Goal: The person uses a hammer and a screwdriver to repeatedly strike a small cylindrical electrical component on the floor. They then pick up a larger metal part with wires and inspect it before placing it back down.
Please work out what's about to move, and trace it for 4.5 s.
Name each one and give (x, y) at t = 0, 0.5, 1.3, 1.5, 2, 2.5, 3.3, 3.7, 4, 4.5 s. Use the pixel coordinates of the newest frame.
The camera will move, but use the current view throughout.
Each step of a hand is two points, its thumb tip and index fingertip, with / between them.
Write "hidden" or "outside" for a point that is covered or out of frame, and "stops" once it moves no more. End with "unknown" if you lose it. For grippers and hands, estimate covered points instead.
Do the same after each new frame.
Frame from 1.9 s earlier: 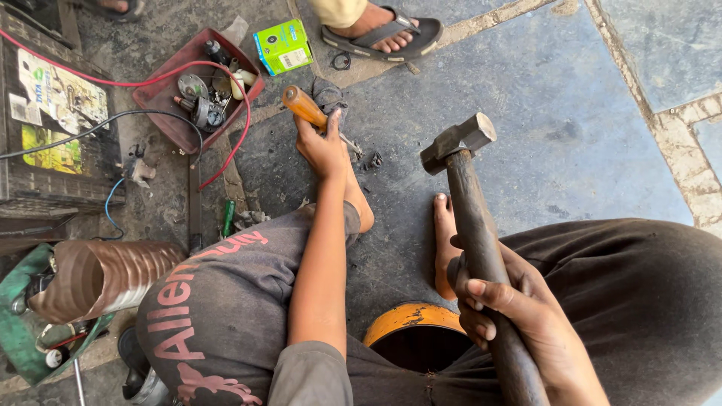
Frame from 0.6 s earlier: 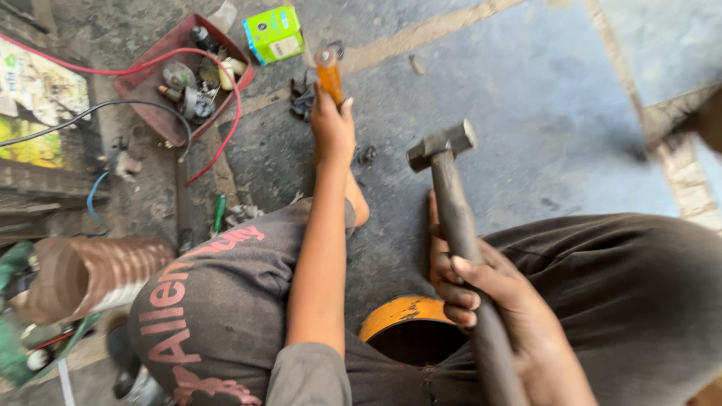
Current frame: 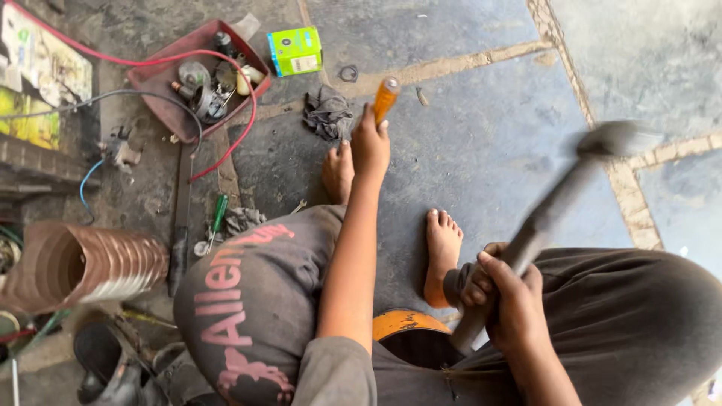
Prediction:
wooden-handled hammer: (541, 223) (514, 127) (421, 155) (465, 155) (446, 175) (455, 171) (446, 193) (437, 198) (426, 203) (427, 196)
orange-handled screwdriver: (379, 115) (375, 115) (371, 122) (366, 129) (340, 126) (346, 120) (353, 125) (355, 117) (367, 118) (359, 121)
left hand: (383, 121)/(369, 100) (383, 120)/(368, 101) (379, 125)/(365, 109) (377, 128)/(363, 106) (354, 123)/(342, 113) (360, 122)/(345, 104) (366, 124)/(351, 108) (367, 119)/(348, 99) (377, 120)/(362, 99) (369, 124)/(351, 104)
right hand: (489, 249)/(490, 249) (483, 194)/(477, 175) (396, 215)/(410, 211) (426, 220)/(439, 210) (422, 229)/(433, 223) (430, 226)/(436, 213) (433, 210)/(437, 213) (426, 218)/(429, 221) (416, 223)/(424, 230) (414, 231)/(417, 221)

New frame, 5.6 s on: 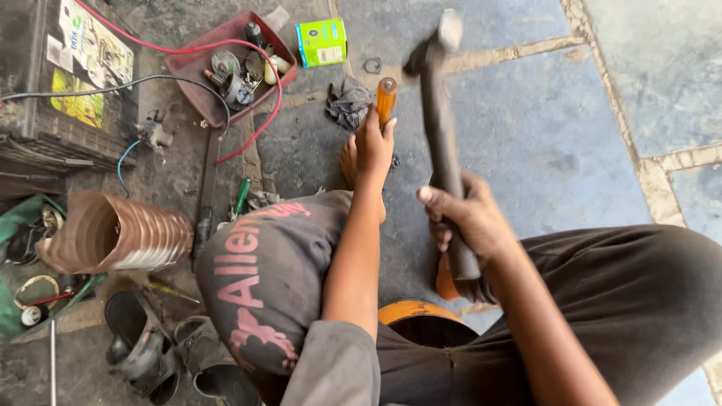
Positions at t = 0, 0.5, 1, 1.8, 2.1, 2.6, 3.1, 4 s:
wooden-handled hammer: (442, 141) (441, 134) (419, 150) (465, 128) (471, 125) (471, 131) (439, 146) (532, 100)
orange-handled screwdriver: (382, 122) (390, 116) (388, 116) (378, 109) (386, 104) (377, 105) (390, 106) (373, 100)
left hand: (393, 117)/(380, 103) (401, 113)/(388, 99) (394, 123)/(381, 110) (388, 107)/(376, 102) (395, 104)/(383, 96) (388, 103)/(377, 98) (398, 106)/(388, 100) (386, 101)/(375, 91)
right hand: (423, 193)/(438, 187) (417, 193)/(430, 186) (405, 183)/(420, 177) (437, 170)/(449, 173) (442, 174)/(454, 175) (442, 180)/(455, 182) (421, 185)/(431, 181) (472, 165)/(490, 161)

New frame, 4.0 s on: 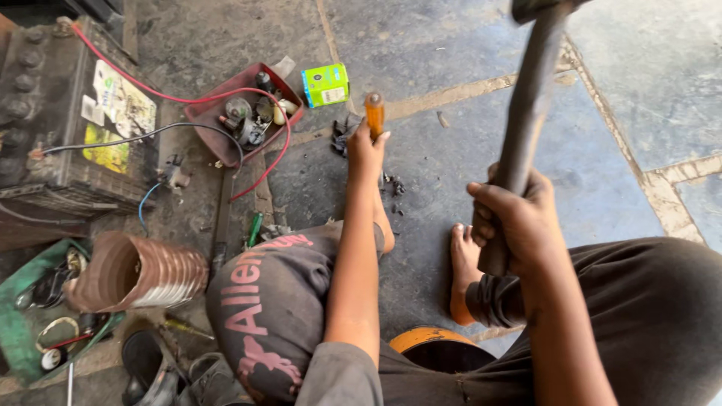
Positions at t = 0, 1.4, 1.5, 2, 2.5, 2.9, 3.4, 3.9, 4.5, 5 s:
wooden-handled hammer: (522, 124) (505, 90) (470, 112) (435, 135) (487, 150) (502, 219) (497, 231) (491, 240) (505, 242) (502, 243)
orange-handled screwdriver: (376, 133) (368, 144) (366, 145) (370, 142) (391, 158) (380, 142) (381, 143) (393, 135) (400, 143) (405, 146)
left hand: (389, 133)/(377, 124) (380, 143)/(368, 137) (378, 142)/(367, 138) (383, 144)/(372, 136) (399, 157)/(390, 148) (389, 142)/(380, 128) (391, 147)/(382, 134) (403, 145)/(394, 132) (406, 151)/(399, 132) (411, 150)/(403, 137)
right hand: (472, 187)/(488, 182) (476, 107)/(488, 98) (450, 127)/(461, 121) (424, 160)/(423, 153) (466, 178)/(477, 171) (480, 212)/(486, 211) (493, 215)/(490, 222) (490, 218)/(485, 220) (509, 216)/(488, 218) (505, 214)/(483, 216)

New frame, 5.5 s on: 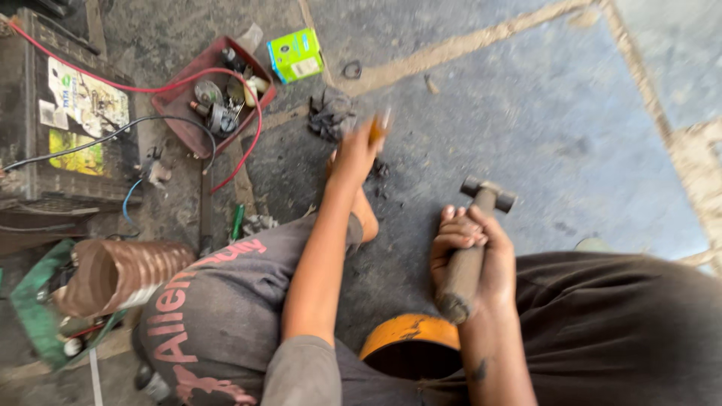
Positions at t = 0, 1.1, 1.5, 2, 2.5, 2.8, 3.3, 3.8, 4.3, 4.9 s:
wooden-handled hammer: (473, 239) (457, 229) (416, 197) (255, 259) (73, 272) (82, 268) (66, 287) (73, 289) (77, 298) (81, 295)
orange-handled screwdriver: (373, 138) (379, 86) (350, 208) (213, 229) (37, 323) (48, 303) (53, 293) (65, 285) (66, 289) (77, 290)
small cylindrical metal component: hidden hidden hidden hidden (374, 152) (371, 161) (295, 117) (246, 136) (261, 137) (243, 130)
left hand: (385, 130)/(377, 114) (410, 70)/(397, 81) (367, 190)/(381, 181) (237, 250)/(265, 206) (83, 371)/(124, 261) (62, 362)/(131, 263) (23, 322)/(88, 241) (35, 308)/(93, 227) (32, 304)/(87, 235) (38, 298)/(94, 235)
right hand: (475, 206)/(453, 205) (458, 199)/(457, 209) (385, 227)/(408, 188) (399, 104)/(374, 113) (385, 168)/(384, 137) (366, 166)/(376, 154) (308, 101)/(295, 123) (282, 96)/(211, 139) (321, 98)/(236, 167) (299, 101)/(220, 133)

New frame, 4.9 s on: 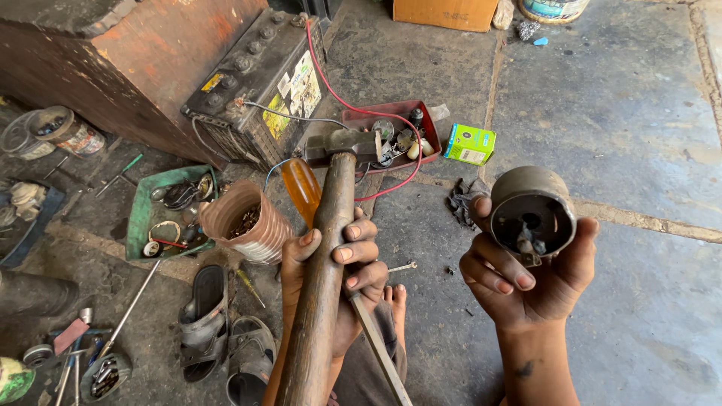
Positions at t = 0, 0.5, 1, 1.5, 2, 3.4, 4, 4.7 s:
wooden-handled hammer: (325, 248) (298, 272) (290, 273) (462, 294) (498, 225) (496, 293) (477, 307) (512, 308)
orange-handled screwdriver: (325, 242) (313, 264) (290, 262) (420, 230) (417, 200) (481, 289) (468, 298) (488, 306)
small cylindrical metal component: (530, 212) (461, 213) (424, 210) (409, 180) stops
rusty metal part with blue wire: (306, 158) (306, 158) (306, 158) (306, 158) (306, 158) (315, 175) (344, 231) (327, 222)
left hand: (307, 234)/(356, 211) (274, 231)/(315, 212) (280, 233)/(308, 222) (444, 243)/(434, 231) (432, 186)/(433, 155) (309, 179)/(306, 185) (320, 218)/(335, 219) (350, 212)/(366, 243)
right hand: (601, 222)/(507, 202) (478, 194)/(460, 200) (438, 190)/(431, 184) (493, 253)/(453, 236) (530, 218)/(483, 213) (484, 302)/(481, 305) (458, 294)/(460, 306) (476, 311)/(502, 310)

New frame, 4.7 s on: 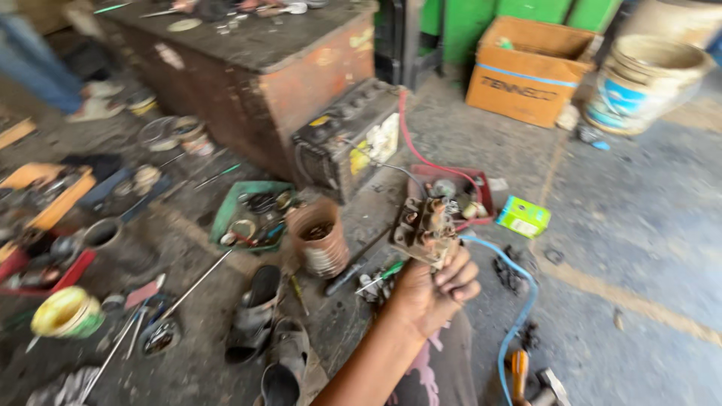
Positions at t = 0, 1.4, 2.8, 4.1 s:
wooden-handled hammer: (546, 395) outside outside outside
orange-handled screwdriver: (519, 386) (510, 403) (510, 398) (510, 397)
rusty metal part with blue wire: (426, 229) (466, 233) (476, 239) (470, 234)
left hand: (433, 234)/(438, 263) (442, 240)/(454, 231) (448, 243)/(465, 237) (454, 238)/(470, 225)
right hand: (506, 387)/(534, 394) outside outside (510, 399)/(545, 395)

